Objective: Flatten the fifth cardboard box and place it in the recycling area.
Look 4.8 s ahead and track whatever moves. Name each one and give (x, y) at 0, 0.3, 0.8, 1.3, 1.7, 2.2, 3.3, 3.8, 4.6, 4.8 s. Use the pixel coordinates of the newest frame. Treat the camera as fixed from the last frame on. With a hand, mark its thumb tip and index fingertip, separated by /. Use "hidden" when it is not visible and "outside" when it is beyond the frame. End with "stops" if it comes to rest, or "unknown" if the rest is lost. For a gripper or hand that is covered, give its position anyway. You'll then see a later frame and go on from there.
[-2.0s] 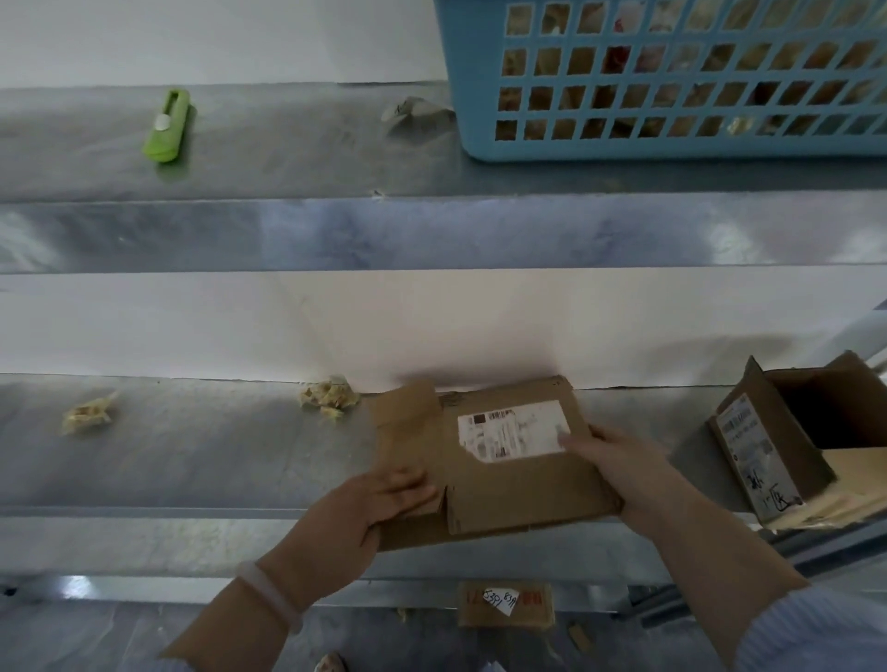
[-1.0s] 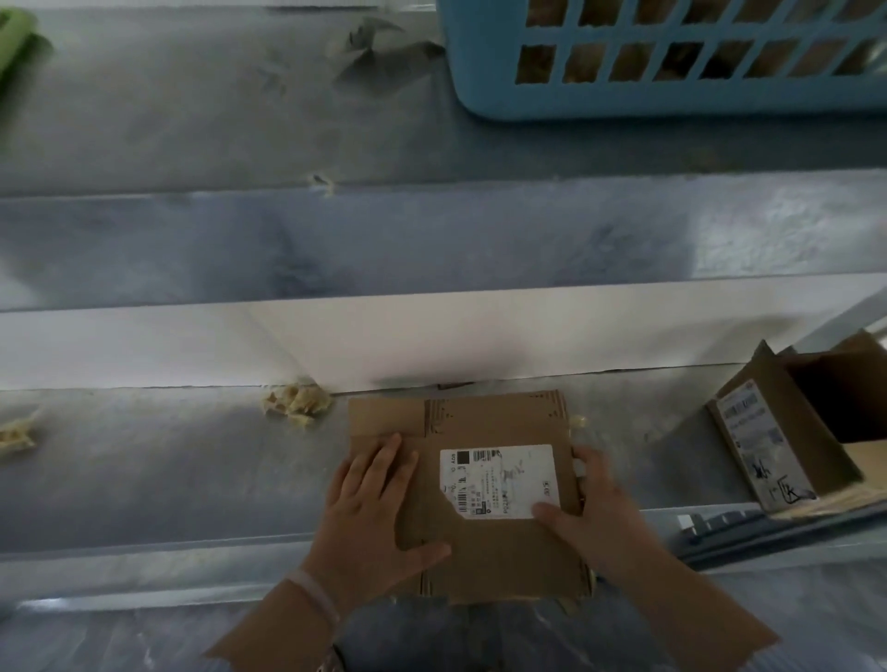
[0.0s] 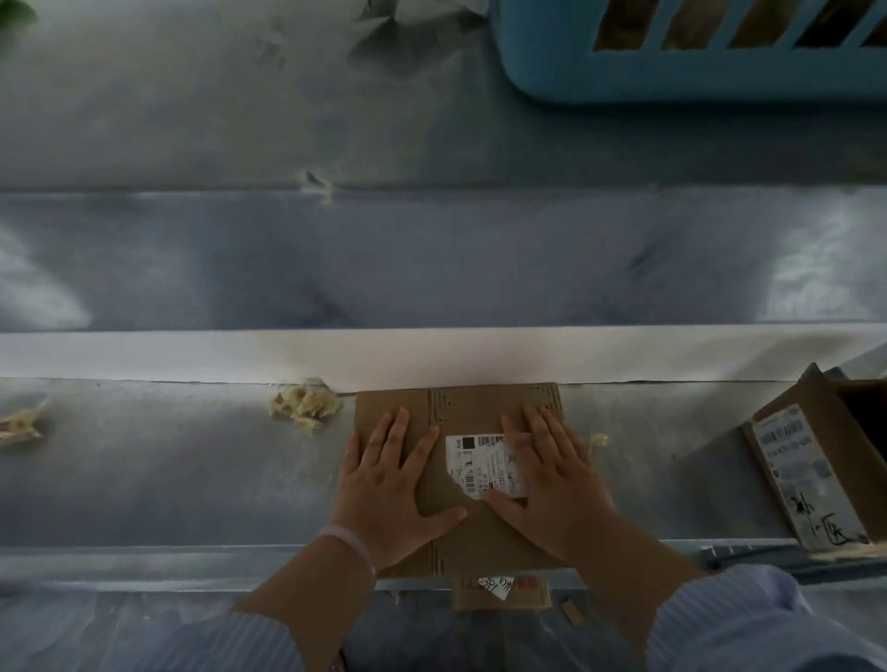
flattened cardboard box with white label: (460, 479) (462, 476) (470, 494) (400, 581) outside outside outside outside outside hidden
left hand: (462, 506)/(433, 420) (464, 504)/(435, 418) (398, 495)/(346, 454) (297, 538)/(272, 531) outside outside outside outside outside outside
right hand: (486, 485)/(508, 408) (485, 483)/(509, 407) (541, 489)/(568, 455) (515, 502)/(521, 507) (248, 545)/(265, 556) outside outside outside outside outside

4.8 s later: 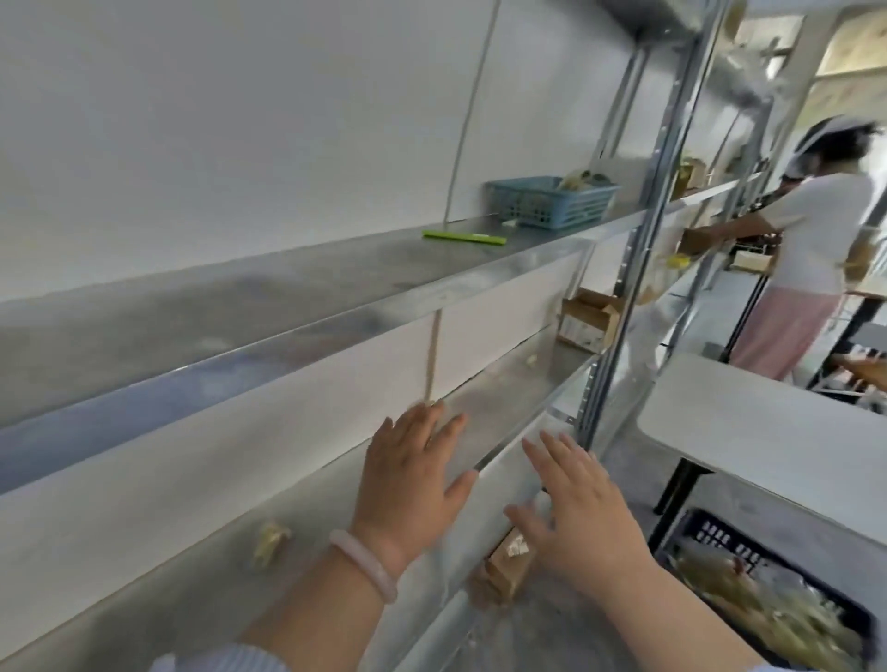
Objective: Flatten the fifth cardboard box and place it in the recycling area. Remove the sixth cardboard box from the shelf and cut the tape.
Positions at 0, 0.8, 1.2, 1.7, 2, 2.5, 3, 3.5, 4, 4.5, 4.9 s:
small open cardboard box: (589, 320) (589, 320) (589, 320) (595, 313) (583, 319) (571, 337) (524, 360) (518, 364) (519, 369) stops
left hand: (471, 474)/(460, 422) (604, 341)/(593, 323) (606, 316)/(592, 303) (605, 306)/(582, 293) (592, 302)/(573, 309) (584, 338)/(559, 322) (529, 352)/(510, 342) (526, 365)/(507, 359) (508, 377)/(508, 369) (500, 371)/(509, 372) (499, 371)/(507, 372)
right hand: (513, 500)/(525, 427) (639, 352)/(659, 324) (629, 334)/(645, 319) (622, 313)/(624, 300) (612, 310)/(604, 305) (595, 323)/(592, 327) (551, 353)/(538, 328) (538, 351)/(523, 333) (538, 357)/(521, 337) stops

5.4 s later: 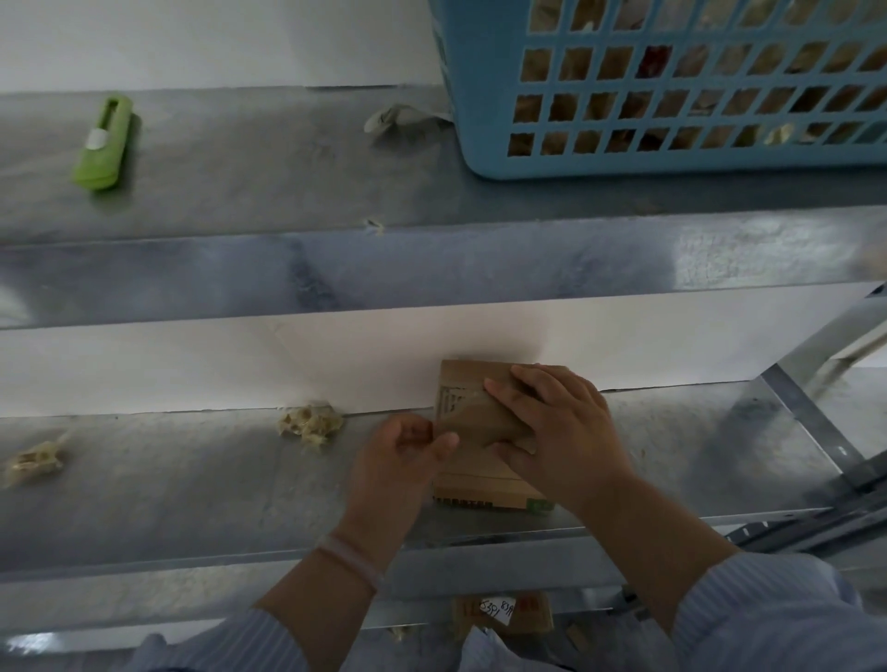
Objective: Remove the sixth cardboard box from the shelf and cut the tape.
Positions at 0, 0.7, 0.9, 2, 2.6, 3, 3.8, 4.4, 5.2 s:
small open cardboard box: (496, 435) (485, 428) (486, 432) (493, 489) (491, 486) (493, 484) (501, 481) (517, 487) (520, 473)
left hand: (451, 433)/(435, 433) (437, 424)/(430, 440) (435, 431)/(429, 448) (440, 472)/(437, 444) (427, 449)/(432, 455) (420, 446)/(436, 441) (494, 458)/(481, 426) (530, 461)/(519, 425) (533, 440)/(517, 410)
right hand: (493, 443)/(494, 383) (481, 443)/(493, 385) (484, 445)/(493, 388) (492, 506)/(489, 440) (494, 500)/(493, 437) (496, 498)/(492, 435) (534, 493)/(528, 412) (564, 496)/(566, 487) (562, 462)/(561, 473)

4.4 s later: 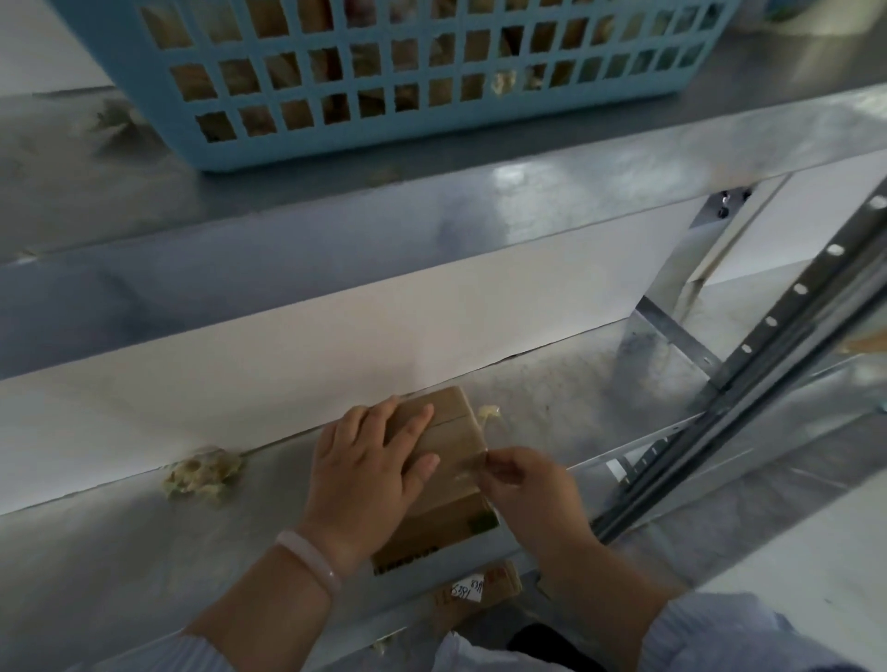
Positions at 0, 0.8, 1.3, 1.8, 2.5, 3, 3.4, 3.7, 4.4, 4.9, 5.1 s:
left hand: (429, 449)/(418, 415) (430, 427)/(415, 400) (429, 440)/(416, 409) (424, 445)/(417, 416) (422, 444)/(419, 413) (420, 446)/(416, 413) (422, 446)/(418, 411) (422, 443)/(421, 411) (419, 448)/(419, 413) stops
right hand: (475, 472)/(475, 463) (467, 439)/(468, 450) (500, 438)/(493, 445) (496, 379)/(493, 382) (485, 410)/(470, 400) (465, 413)/(466, 409) (477, 438)/(470, 410) (480, 432)/(476, 429) (479, 412)/(470, 411) (468, 426)/(479, 417) (484, 386)/(493, 390)

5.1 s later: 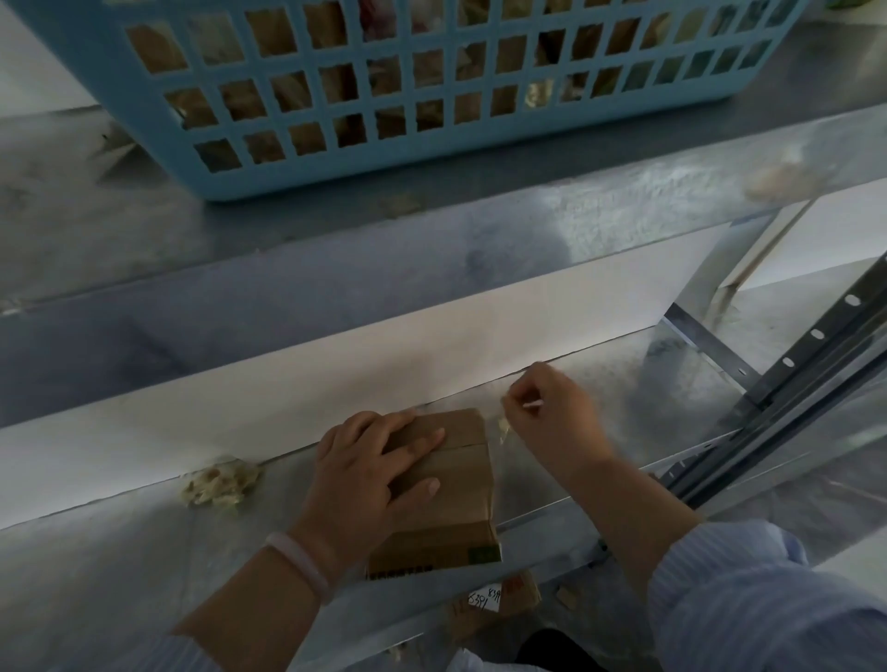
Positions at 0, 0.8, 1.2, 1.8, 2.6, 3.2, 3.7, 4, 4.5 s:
right hand: (505, 401)/(514, 405) (483, 442)/(482, 419) (497, 401)/(495, 401) (486, 416)/(481, 407) (477, 407)/(467, 413) (484, 417)/(479, 409) (474, 416)/(461, 419) (478, 425)/(477, 417) (487, 416)/(474, 416)

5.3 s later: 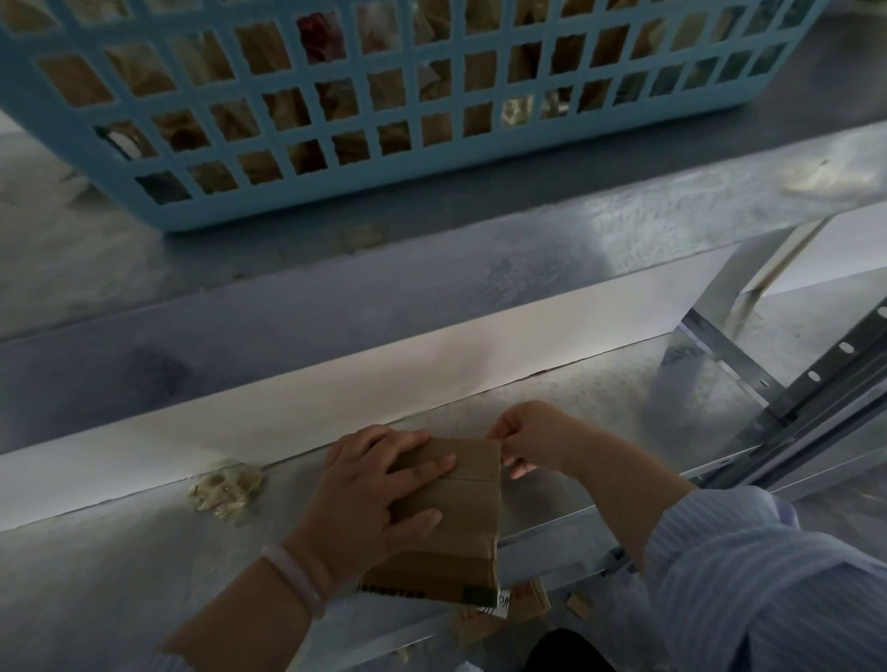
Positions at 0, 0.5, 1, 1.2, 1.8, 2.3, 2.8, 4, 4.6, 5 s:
small open cardboard box: (435, 515) (440, 511) (432, 512) (432, 513) (422, 511) (419, 514) (424, 513) (419, 518) stops
left hand: (437, 500)/(450, 451) (449, 497)/(444, 428) (361, 463)/(377, 416) (376, 494)/(372, 460) (337, 468)/(341, 476) (318, 429)/(318, 430) (356, 470)/(358, 445) (352, 476)/(361, 469) (326, 442)/(334, 441) (346, 454)/(343, 422)
right hand: (496, 450)/(494, 450) (549, 390)/(542, 381) (403, 510)/(404, 425) (409, 517)/(407, 425) (402, 516)/(389, 443) (399, 525)/(383, 451) (398, 526)/(383, 454) stops

